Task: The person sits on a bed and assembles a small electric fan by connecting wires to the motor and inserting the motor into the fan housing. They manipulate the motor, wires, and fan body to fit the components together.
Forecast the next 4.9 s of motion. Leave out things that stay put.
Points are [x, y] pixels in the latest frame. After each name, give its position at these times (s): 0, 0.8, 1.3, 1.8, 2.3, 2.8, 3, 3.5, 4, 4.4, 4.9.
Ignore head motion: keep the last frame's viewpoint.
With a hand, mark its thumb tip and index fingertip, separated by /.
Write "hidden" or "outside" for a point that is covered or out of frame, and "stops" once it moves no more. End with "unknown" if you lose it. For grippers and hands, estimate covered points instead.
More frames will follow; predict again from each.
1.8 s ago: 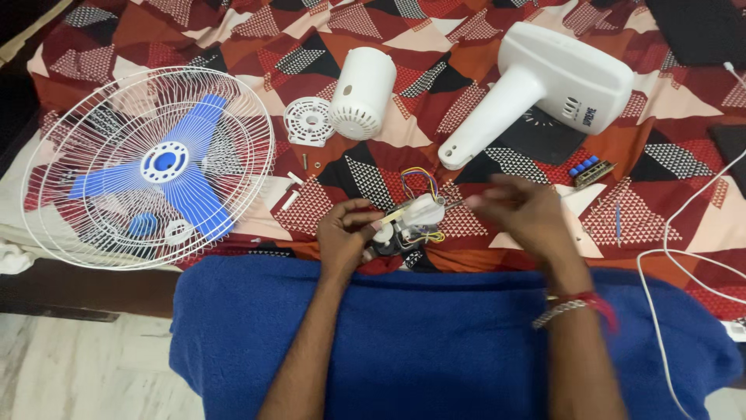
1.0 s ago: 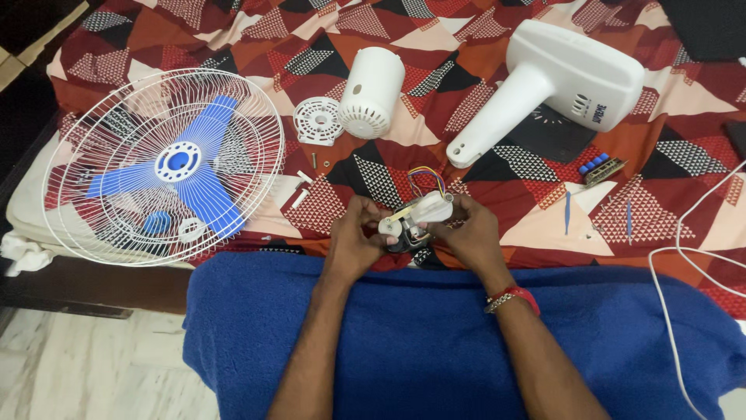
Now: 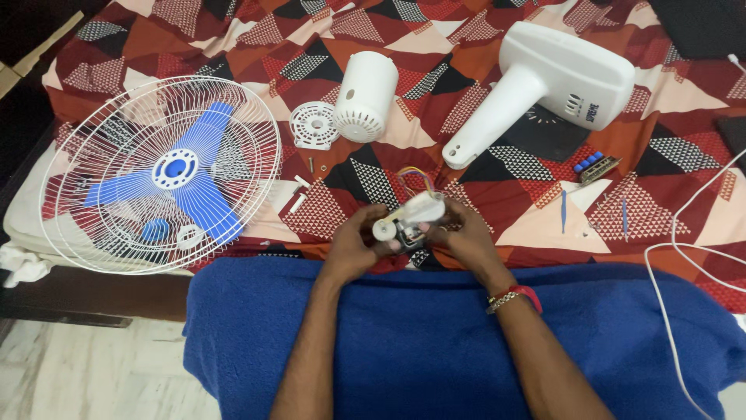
fan motor with white bracket: [408, 224] [412, 212] [406, 208] [406, 216] [393, 212] [392, 219] [391, 221] [381, 226] [345, 210] [344, 208] [356, 215]
bundle of colored motor wires: [415, 176] [423, 145] [454, 144] [432, 141] [429, 144] [443, 150] [445, 154] [461, 183] [406, 155] [425, 157] [444, 187]
left hand: [402, 246]/[389, 206] [400, 226]/[375, 198] [420, 239]/[388, 179] [410, 243]/[390, 204] [410, 230]/[369, 194] [379, 212]/[381, 198] [384, 212]/[382, 196] [372, 217]/[377, 211] [314, 197]/[337, 195] [313, 195]/[334, 195] [355, 201]/[341, 201]
right hand: [426, 230]/[426, 201] [437, 208]/[435, 194] [446, 198]/[433, 193] [458, 199]/[431, 198] [455, 193]/[441, 176] [453, 191]/[441, 175] [450, 184]/[438, 191] [471, 171]/[464, 168] [406, 186]/[430, 129] [453, 153]/[454, 152] [472, 146]/[465, 171]

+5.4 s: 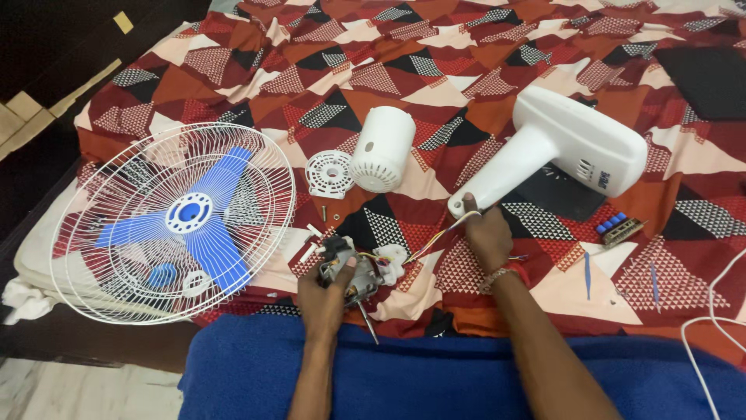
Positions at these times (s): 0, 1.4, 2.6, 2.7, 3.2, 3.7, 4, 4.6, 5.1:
fan motor with white bracket: [356, 272] [349, 286] stops
white fan base with neck: [552, 145] [528, 167] [528, 172] [529, 172] [527, 169] [522, 164] [518, 169] [545, 187] [540, 190]
bundle of colored motor wires: [441, 234] [445, 259] [440, 274] [440, 276] [432, 273] [434, 266] [433, 272] [433, 270] [430, 264]
left hand: [353, 261]/[345, 258] [441, 274]/[436, 263] [449, 273]/[432, 250] [448, 271]/[432, 250] [453, 274]/[437, 253] [428, 264]/[432, 248] [433, 265]/[427, 259] [431, 280]/[422, 241] [428, 265]/[426, 263]
right hand: [468, 195]/[480, 214] [465, 255]/[453, 243] [478, 234]/[450, 240] [477, 233]/[448, 237] [484, 232]/[447, 231] [476, 229]/[444, 235] [465, 234]/[450, 236] [469, 236]/[453, 237] [459, 237]/[443, 237]

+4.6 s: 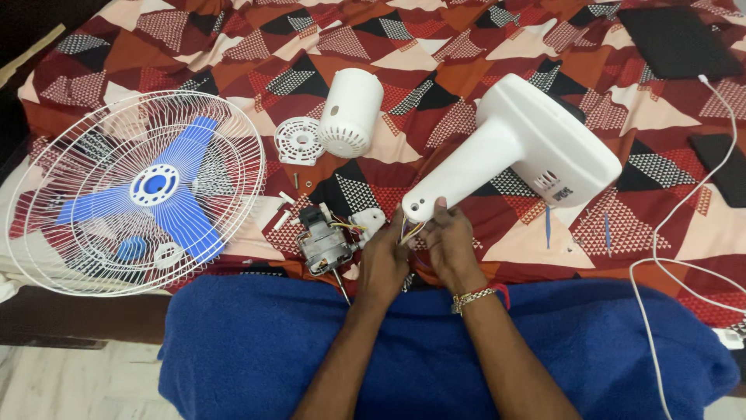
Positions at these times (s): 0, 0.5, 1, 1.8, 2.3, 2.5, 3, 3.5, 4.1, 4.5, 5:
white fan base with neck: [515, 146] [511, 149] [520, 144] [491, 156] [491, 156] [491, 156] [504, 155] [524, 142] [501, 139] [491, 139] [481, 141]
bundle of colored motor wires: [409, 232] [406, 226] [408, 224] [407, 236] [417, 241] [413, 230] [377, 236] [385, 241] [394, 234] [381, 241] [373, 240]
left hand: [408, 243]/[398, 204] [404, 227]/[402, 225] [394, 228]/[395, 231] [378, 238]/[386, 228] [419, 244]/[418, 214] [395, 241]/[399, 230] [356, 227]/[355, 218] [390, 230]/[386, 223] [405, 227]/[402, 214] [394, 224]/[386, 219] [386, 225]/[383, 210]
right hand: [443, 198]/[428, 201] [433, 200]/[418, 201] [445, 192]/[430, 196] [427, 231]/[434, 247] [419, 236]/[420, 245] [424, 211]/[435, 221] [431, 175]/[436, 184] [473, 162]/[464, 161] [457, 168]/[448, 164] [450, 175]/[437, 170] [438, 181]/[428, 176]

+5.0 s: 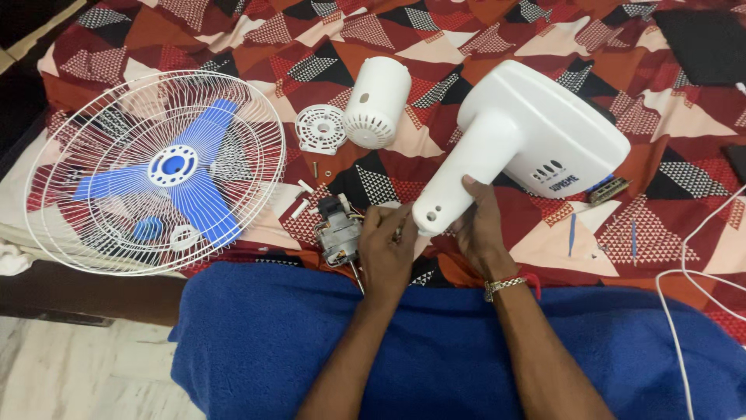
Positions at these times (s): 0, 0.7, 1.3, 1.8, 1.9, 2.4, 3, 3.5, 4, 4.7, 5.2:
white fan base with neck: [515, 138] [500, 136] [472, 117] [474, 119] [475, 118] [483, 115] [484, 117] stops
bundle of colored motor wires: [400, 233] [408, 244] [423, 205] [426, 209] [415, 204] [428, 186] [419, 229] [417, 233] [415, 236] stops
left hand: [413, 219]/[411, 203] [423, 230]/[422, 215] [426, 209]/[423, 200] [434, 215]/[425, 211] [421, 215]/[412, 209] [425, 192]/[425, 197] [425, 197]/[422, 187] [415, 196]/[412, 186] [408, 201]/[402, 200] [410, 204]/[403, 205] [410, 202]/[409, 202]
right hand: [469, 177]/[456, 171] [470, 173]/[452, 174] [474, 140]/[443, 161] [464, 133]/[437, 162] [469, 133]/[441, 162] [475, 132]/[444, 158] [472, 135]/[442, 162] [464, 139]/[438, 168] [460, 146]/[437, 172] stops

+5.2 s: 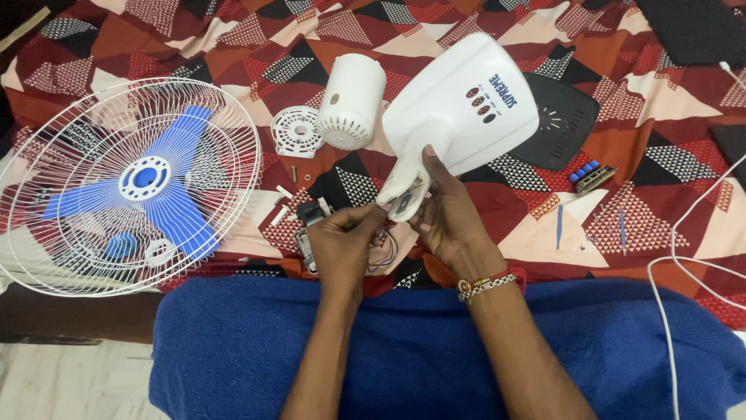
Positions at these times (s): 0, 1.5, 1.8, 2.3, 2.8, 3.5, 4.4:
white fan base with neck: [450, 119] [492, 132] [501, 130] [532, 134] [541, 140] [531, 145] [537, 154]
bundle of colored motor wires: [387, 245] [387, 247] [394, 242] [405, 229] [397, 256] [342, 217] [336, 217]
left hand: [382, 208]/[382, 208] [390, 231]/[394, 230] [411, 241]/[416, 219] [397, 239]/[407, 214] [410, 235]/[414, 224] [395, 212]/[401, 199] [396, 223]/[401, 209]
right hand: [432, 148]/[408, 172] [438, 210]/[428, 189] [451, 219]/[430, 193] [465, 208]/[446, 183] [467, 211]/[452, 179] [459, 215]/[441, 190] [454, 213]/[442, 187]

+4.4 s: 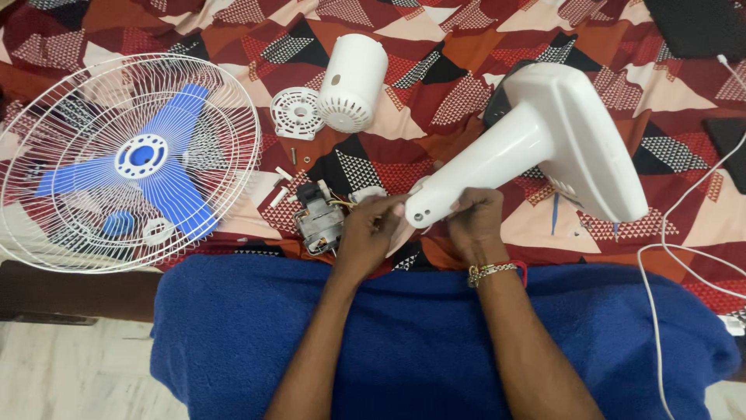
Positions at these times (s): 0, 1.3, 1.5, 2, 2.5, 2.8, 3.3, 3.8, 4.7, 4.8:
white fan base with neck: [544, 142] [458, 106] [465, 104] [468, 105] [472, 104] stops
bundle of colored motor wires: [343, 203] [350, 207] [350, 207] [395, 216] [393, 229] [392, 231] [386, 240] stops
left hand: [403, 209]/[407, 196] [394, 227]/[397, 197] [391, 225]/[391, 200] [392, 218]/[392, 216] [394, 219]/[396, 210] [394, 213]/[396, 209] [394, 218]/[400, 215] [394, 218]/[400, 213] stops
right hand: [460, 201]/[448, 174] [406, 156]/[446, 165] [410, 154]/[446, 164] [413, 151]/[446, 164] [416, 149]/[446, 164] [415, 150]/[444, 167] [413, 153]/[433, 170] [415, 151]/[414, 186] stops

